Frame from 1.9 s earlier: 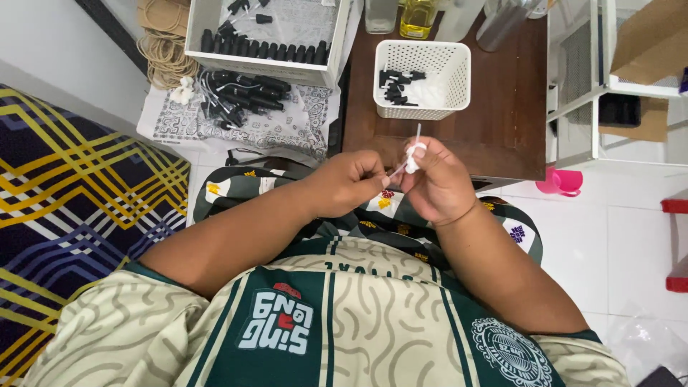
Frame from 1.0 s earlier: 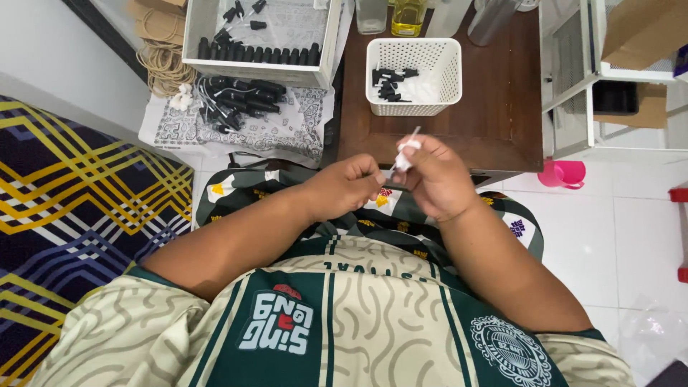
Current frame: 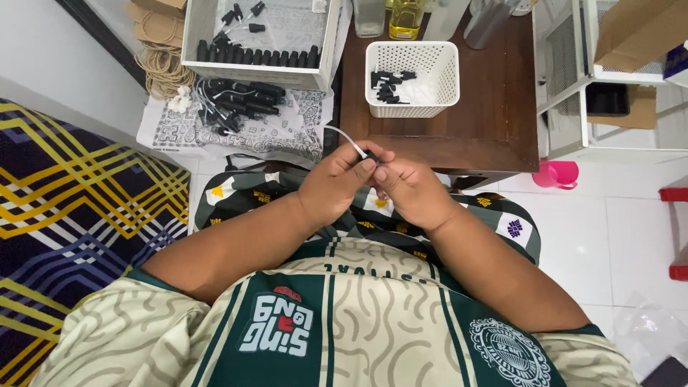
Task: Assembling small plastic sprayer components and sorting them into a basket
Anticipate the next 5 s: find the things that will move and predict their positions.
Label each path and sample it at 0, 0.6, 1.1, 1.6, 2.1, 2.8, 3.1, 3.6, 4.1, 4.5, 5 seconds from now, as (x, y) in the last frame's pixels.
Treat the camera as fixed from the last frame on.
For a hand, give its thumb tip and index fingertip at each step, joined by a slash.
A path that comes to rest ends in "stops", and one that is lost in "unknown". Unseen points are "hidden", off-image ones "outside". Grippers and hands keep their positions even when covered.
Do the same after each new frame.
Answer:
crumpled white tissue: (408, 164) (425, 153) hidden hidden hidden hidden hidden hidden (438, 143) hidden hidden
black sprayer head: (371, 159) (307, 137) (307, 140) (289, 129) (269, 123) (274, 129) (274, 132) (269, 132) (296, 144) (349, 177) hidden
thin translucent dip tube: (344, 135) (290, 108) (290, 93) (319, 93) (296, 121) (299, 117) (301, 116) (303, 113) (323, 110) (382, 140) (379, 150)
small clear plastic cap: (396, 158) (412, 149) (417, 147) (420, 145) stops
left hand: (369, 160)/(378, 148) (300, 118)/(310, 125) (298, 126)/(315, 128) (277, 114)/(295, 114) (252, 123)/(279, 108) (254, 125)/(287, 115) (258, 129)/(286, 119) (256, 129)/(278, 119) (287, 148)/(306, 133) (353, 171)/(360, 162) (359, 180)/(359, 187)
right hand: (379, 164)/(378, 188) (409, 148)/(421, 155) (420, 150)/(433, 158) (411, 142)/(427, 151) (424, 132)/(439, 150) (440, 135)/(448, 151) (440, 135)/(448, 147) (439, 140)/(450, 149) (436, 148)/(439, 135) (365, 165)/(353, 160) (367, 163)/(366, 169)

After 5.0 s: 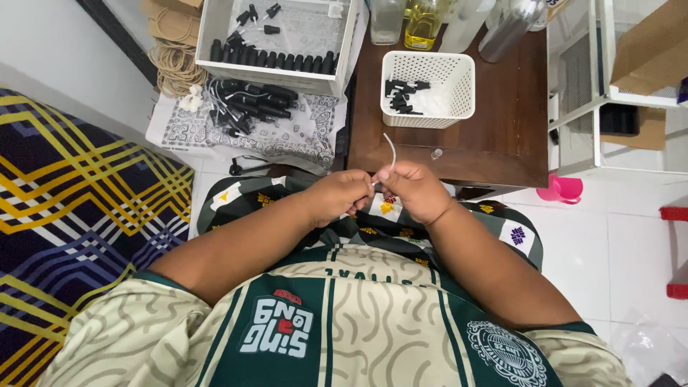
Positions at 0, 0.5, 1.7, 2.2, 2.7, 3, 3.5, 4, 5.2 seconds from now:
crumpled white tissue: hidden hidden hidden (398, 159) (414, 129) (427, 107) (415, 103) (438, 95) hidden
black sprayer head: hidden hidden hidden (373, 160) (392, 123) (414, 107) (403, 104) hidden hidden
thin translucent dip tube: (392, 158) (405, 142) hidden hidden hidden hidden hidden hidden hidden
small clear plastic cap: (436, 154) (436, 154) (436, 154) (436, 154) (436, 154) (436, 154) (436, 154) (436, 154) (426, 140)
left hand: (371, 188)/(371, 194) (356, 187)/(356, 195) (337, 150)/(340, 141) (372, 166)/(372, 154) (341, 140)/(350, 138) (305, 132)/(326, 130) (304, 132)/(325, 131) (302, 134)/(324, 133) (346, 151)/(348, 142)
right hand: (380, 170)/(378, 177) (414, 126)/(411, 136) (458, 97)/(458, 101) (378, 167)/(384, 157) (398, 128)/(401, 120) (419, 110)/(422, 103) (408, 106)/(412, 102) (425, 93)/(430, 97) (433, 139)/(432, 140)

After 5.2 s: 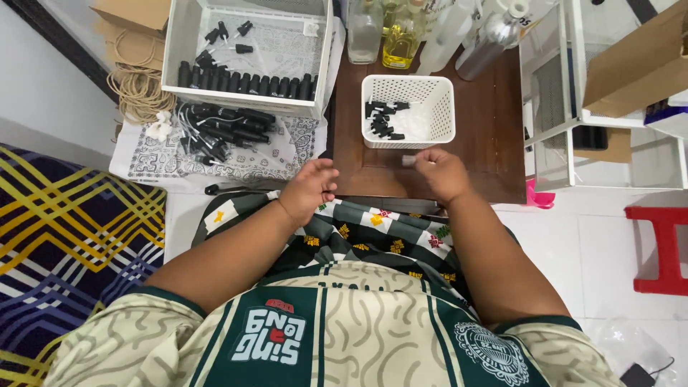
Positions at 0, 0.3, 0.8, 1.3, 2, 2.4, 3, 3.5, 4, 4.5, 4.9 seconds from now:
crumpled white tissue: hidden hidden (440, 198) (425, 213) (395, 237) (384, 237) (386, 228) (382, 212) (380, 221) stops
small clear plastic cap: (409, 160) (391, 173) (390, 194) (387, 221) (371, 224) (373, 231) (374, 223) (368, 207) (370, 216) stops
left hand: (330, 173)/(331, 163) (383, 196)/(381, 161) (397, 214)/(391, 196) (398, 235)/(394, 213) (384, 234)/(381, 218) (388, 249)/(382, 224) (390, 241)/(385, 215) (377, 221)/(375, 200) (383, 230)/(382, 199) (378, 230)/(380, 211) (389, 237)/(391, 201)
right hand: (416, 159)/(415, 160) (401, 175)/(396, 169) (444, 222)/(440, 184) (423, 224)/(417, 199) (385, 248)/(389, 224) (399, 247)/(400, 240) (391, 228)/(394, 227) (390, 218)/(389, 205) (392, 228)/(395, 222) (388, 231)/(393, 223) (390, 226)/(394, 216)

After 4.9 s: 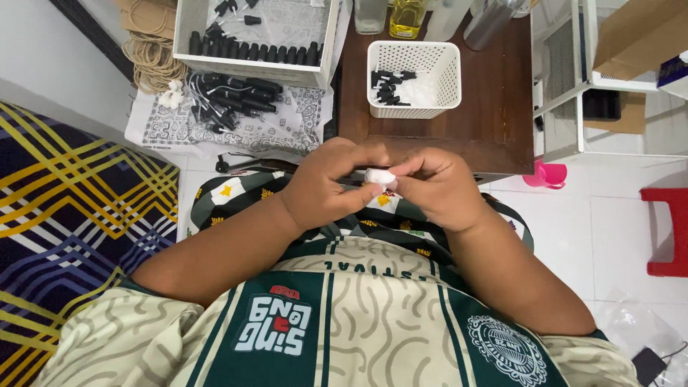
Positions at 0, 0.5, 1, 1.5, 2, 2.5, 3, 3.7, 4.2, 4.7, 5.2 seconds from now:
crumpled white tissue: (381, 177) (381, 173) (382, 169) (382, 170) (384, 166) (382, 167) (378, 169) (377, 165) (384, 169) (387, 174) (399, 188)
small clear plastic cap: (372, 176) (372, 173) (373, 167) (374, 169) (374, 166) (372, 166) (369, 168) (369, 165) (376, 166) (376, 172) (386, 189)
left hand: (388, 190)/(390, 153) (381, 181)/(386, 159) (374, 177)/(372, 160) (375, 176)/(373, 159) (374, 171)/(372, 154) (371, 169)/(371, 153) (377, 179)/(372, 147) (371, 165)/(365, 164) (372, 159)/(374, 162) (380, 179)/(376, 152) (393, 194)/(392, 174)
right hand: (390, 183)/(394, 174) (387, 181)/(394, 173) (388, 176)/(396, 171) (388, 176)/(398, 171) (389, 173)/(398, 170) (388, 173)/(396, 167) (385, 175)/(393, 170) (380, 172)/(390, 167) (388, 172)/(395, 167) (393, 180)/(401, 172) (407, 193)/(415, 185)

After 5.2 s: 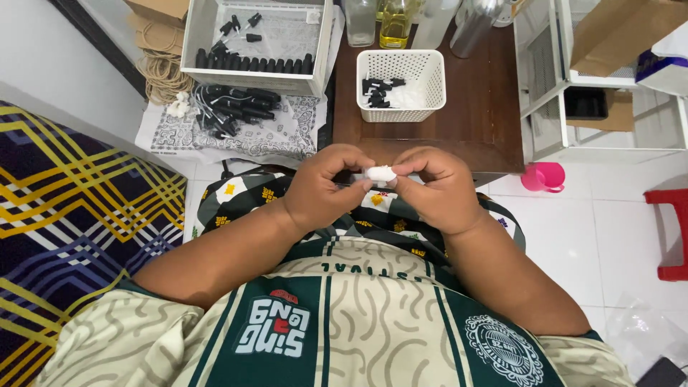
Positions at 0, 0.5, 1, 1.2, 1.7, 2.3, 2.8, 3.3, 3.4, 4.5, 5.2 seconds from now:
crumpled white tissue: (381, 174) (410, 167) (378, 160) (387, 126) hidden hidden (494, 124) (476, 122) (473, 122) (436, 65) (374, 155)
small clear plastic cap: (367, 174) (365, 175) (364, 159) (372, 123) hidden hidden hidden hidden hidden hidden hidden
black sprayer head with dip tube: hidden hidden hidden hidden hidden hidden hidden hidden hidden (281, 97) (355, 183)
left hand: (373, 178)/(372, 160) (368, 170)/(372, 175) (352, 156)/(351, 161) (344, 142)/(347, 145) (284, 136)/(285, 134) (261, 119)/(260, 113) (220, 113)/(216, 107) (221, 116)/(227, 111) (227, 114)/(227, 112) (283, 70)/(286, 78) (369, 161)/(367, 176)
right hand: (388, 179)/(395, 171) (409, 165)/(425, 161) (355, 168)/(354, 158) (369, 130)/(370, 120) (429, 99)/(436, 100) (454, 66)/(464, 66) (499, 117)/(501, 120) (479, 110)/(478, 111) (478, 108)/(476, 110) (439, 56)/(439, 58) (369, 156)/(363, 148)

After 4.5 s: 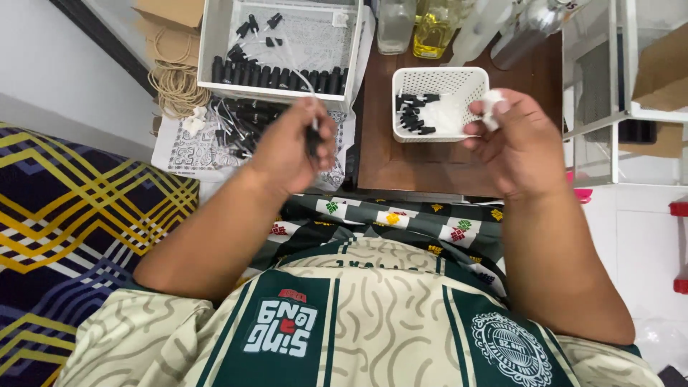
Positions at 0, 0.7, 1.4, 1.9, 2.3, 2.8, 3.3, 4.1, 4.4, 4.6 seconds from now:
crumpled white tissue: (491, 108) (415, 205) (493, 174) (426, 223) (433, 214) (472, 176) (427, 220) (413, 221) (422, 221) (442, 206)
black sprayer head with dip tube: (313, 138) (392, 232) (398, 246) (392, 251) (399, 235) (396, 238) (399, 230) (389, 231) (396, 228) (401, 240)
left hand: (316, 107)/(319, 117) (408, 208)/(406, 225) (410, 220)/(418, 234) (407, 228)/(410, 235) (405, 229)/(406, 233) (400, 221)/(404, 227) (406, 228)/(403, 237) (396, 214)/(396, 224) (403, 227)/(399, 234) (404, 235)/(400, 246)
right hand: (497, 101)/(494, 97) (411, 209)/(402, 196) (505, 166)/(498, 166) (418, 226)/(411, 219) (424, 210)/(424, 210) (478, 171)/(476, 172) (413, 218)/(413, 220) (397, 222)/(409, 224) (407, 217)/(407, 223) (430, 196)/(432, 205)

